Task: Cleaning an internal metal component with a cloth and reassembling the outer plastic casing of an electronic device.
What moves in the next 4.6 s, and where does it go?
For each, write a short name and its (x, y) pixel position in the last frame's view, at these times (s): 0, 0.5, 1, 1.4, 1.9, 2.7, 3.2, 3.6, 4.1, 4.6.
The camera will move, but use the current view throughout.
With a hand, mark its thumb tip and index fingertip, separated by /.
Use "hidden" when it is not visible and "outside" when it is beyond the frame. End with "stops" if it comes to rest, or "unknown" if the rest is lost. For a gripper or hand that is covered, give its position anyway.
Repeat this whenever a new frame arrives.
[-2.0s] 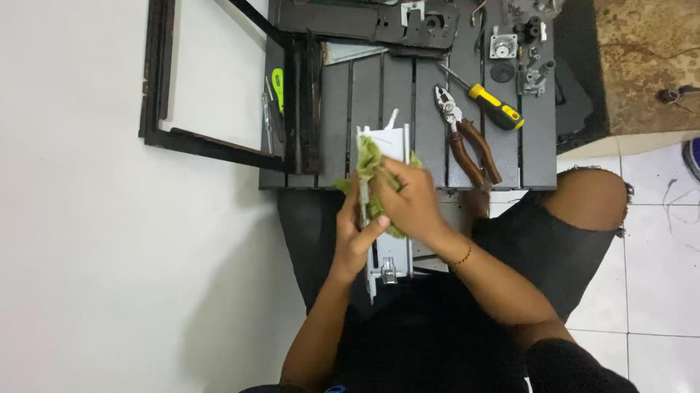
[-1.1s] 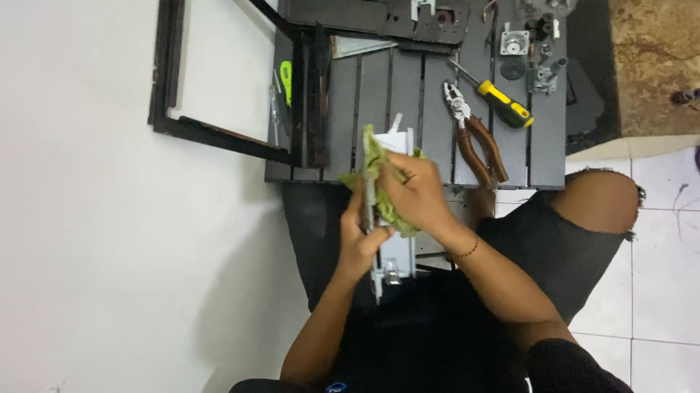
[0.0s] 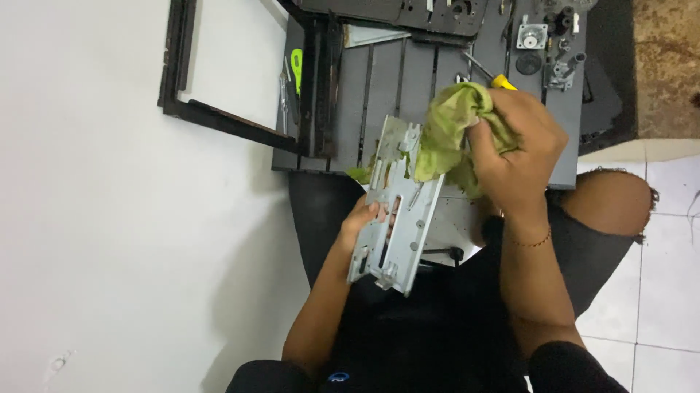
silver slotted metal bracket: (398, 207) (409, 218) (410, 221) (409, 222) (409, 222) (403, 222) (401, 222) (401, 221) (405, 217) (407, 214)
green cleaning cloth: (457, 133) (411, 157) (413, 158) (419, 163) (432, 160) (429, 163) (430, 162) (433, 160) (429, 161) (420, 154)
left hand: (379, 199)/(396, 203) (399, 217)/(407, 202) (403, 234)/(410, 207) (399, 234)/(411, 208) (399, 235)/(413, 203) (393, 234)/(405, 211) (390, 234)/(403, 210) (390, 230)/(402, 208) (407, 233)/(403, 176) (411, 232)/(398, 171)
right hand: (476, 108)/(473, 96) (407, 167)/(408, 132) (414, 149)/(416, 151) (419, 152)/(422, 145) (425, 136)/(437, 150) (424, 144)/(428, 149) (428, 129)/(434, 149) (434, 133)/(442, 120) (431, 138)/(433, 127) (419, 152)/(423, 134)

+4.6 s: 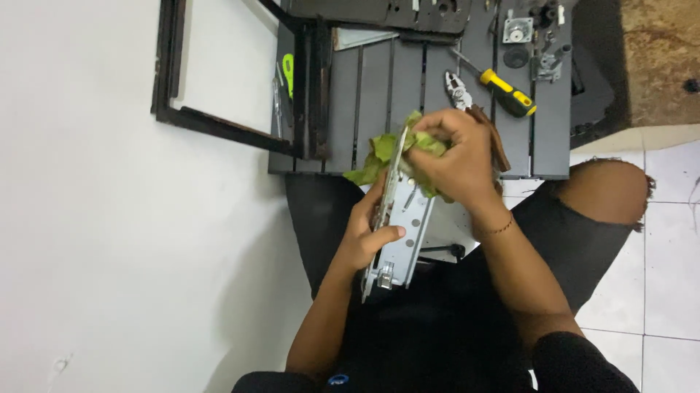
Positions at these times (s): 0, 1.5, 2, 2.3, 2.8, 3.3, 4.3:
silver slotted metal bracket: (402, 213) (405, 220) (407, 220) (405, 219) (402, 212) (417, 211) (384, 190)
green cleaning cloth: (411, 153) (409, 161) (408, 159) (408, 158) (397, 157) (420, 152) (467, 128)
left hand: (407, 230)/(392, 171) (402, 223)/(404, 212) (403, 224)/(403, 212) (405, 221)/(406, 206) (400, 219)/(399, 203) (416, 224)/(412, 195) (374, 211)/(372, 166)
right hand: (411, 151)/(413, 133) (411, 146)/(415, 133) (407, 146)/(410, 132) (416, 146)/(411, 131) (399, 157)/(395, 139) (427, 130)/(423, 111) (489, 105)/(493, 83)

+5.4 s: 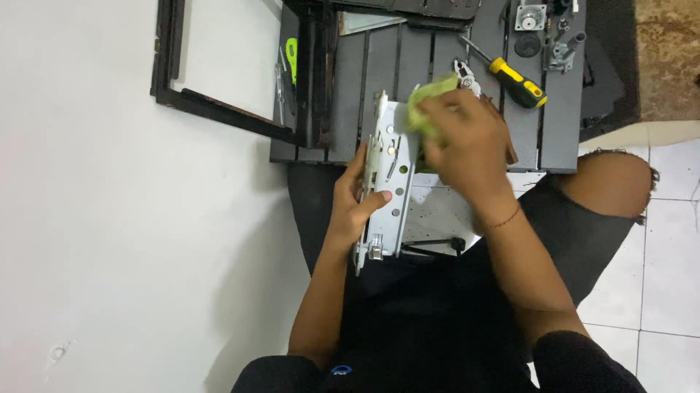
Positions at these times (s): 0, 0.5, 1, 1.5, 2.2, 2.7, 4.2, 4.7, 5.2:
silver slotted metal bracket: (387, 180) (377, 172) (383, 158) (382, 132) (381, 158) (392, 151) (396, 138) (409, 140) (422, 153)
green cleaning cloth: (429, 109) (425, 103) (444, 105) (424, 133) (428, 125) (439, 163) (444, 159) (399, 184) (420, 166)
left hand: (394, 194)/(369, 143) (380, 183)/(368, 132) (394, 177)/(378, 115) (382, 145)/(371, 95) (373, 147)/(383, 145) (385, 137)/(392, 132) (387, 123)/(388, 111) (407, 132)/(391, 101) (421, 145)/(413, 109)
right hand: (432, 127)/(421, 107) (419, 143)/(417, 133) (424, 138)/(419, 124) (401, 175)/(385, 173) (421, 149)/(423, 125) (392, 209)/(388, 189) (459, 136)/(449, 149) (399, 192)/(400, 181) (417, 159)/(417, 151)

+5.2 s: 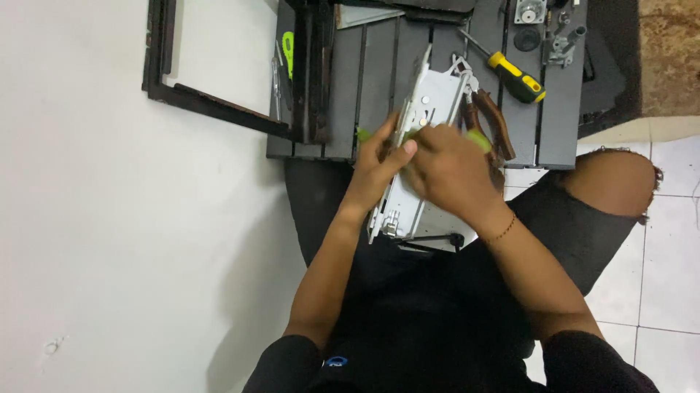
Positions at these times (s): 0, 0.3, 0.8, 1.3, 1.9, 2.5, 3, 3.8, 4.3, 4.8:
silver slotted metal bracket: (418, 151) (420, 150) (414, 148) (409, 144) (416, 128) (418, 123) (420, 126) (421, 122) (439, 138) (426, 131)
green cleaning cloth: (416, 164) (475, 136) (399, 180) (400, 174) (393, 157) (402, 171) (397, 160) (405, 156) (442, 138) (411, 164)
left hand: (416, 143)/(409, 106) (420, 149)/(405, 110) (398, 136)/(402, 111) (401, 130)/(404, 106) (405, 103)/(409, 90) (415, 98)/(413, 85) (419, 101)/(420, 90) (405, 99)/(411, 91) (432, 127)/(436, 107) (399, 132)/(408, 120)
right hand: (413, 156)/(413, 148) (413, 160)/(410, 145) (397, 184)/(398, 188) (395, 170)/(393, 167) (402, 167)/(394, 166) (401, 183)/(389, 194) (410, 172)/(392, 183) (403, 156)/(402, 149) (426, 130)/(440, 132) (412, 179)/(402, 142)

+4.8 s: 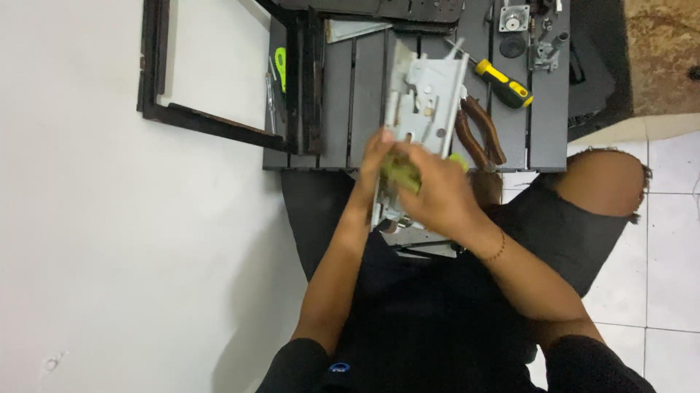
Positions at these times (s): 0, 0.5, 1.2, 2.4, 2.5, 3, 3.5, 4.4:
silver slotted metal bracket: (418, 136) (424, 146) (410, 147) (411, 156) (412, 161) (407, 164) (396, 154) (399, 157)
green cleaning cloth: (402, 170) (446, 129) (421, 179) (446, 121) (454, 98) (448, 112) (448, 108) (445, 147)
left hand: (391, 139)/(400, 127) (414, 155)/(402, 118) (403, 146)/(385, 106) (413, 157)/(399, 118) (419, 168)/(399, 124) (410, 170)/(394, 129) (402, 164)/(388, 121) (401, 159)/(393, 117)
right hand: (404, 185)/(392, 149) (449, 110)/(450, 105) (406, 169)/(392, 157) (459, 110)/(435, 101) (450, 117)/(432, 112) (459, 117)/(436, 110) (460, 127)/(438, 109) (434, 125)/(435, 116)

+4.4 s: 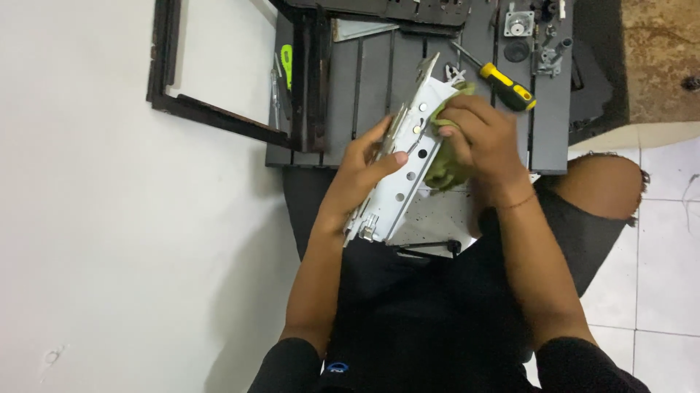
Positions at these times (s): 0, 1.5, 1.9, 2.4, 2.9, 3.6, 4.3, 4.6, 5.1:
silver slotted metal bracket: (402, 156) (339, 81) (329, 74) (331, 85) (341, 82) (327, 83) (325, 90) (324, 89) (345, 92)
green cleaning cloth: (448, 147) (420, 181) (416, 156) (408, 182) (411, 184) (424, 202) (404, 196) (407, 197) (411, 165)
left hand: (405, 158)/(397, 116) (330, 93)/(327, 67) (306, 79)/(302, 70) (294, 89)/(320, 82) (326, 97)/(336, 102) (300, 113)/(325, 102) (301, 121)/(321, 104) (334, 136)/(312, 97) (340, 130)/(355, 109)
right hand: (439, 126)/(440, 117) (464, 144)/(440, 148) (421, 149)/(415, 138) (419, 156)/(426, 150) (416, 152)/(414, 168) (414, 167)/(424, 185) (397, 164)/(416, 191) (395, 174)/(414, 190) (418, 148)/(412, 143)

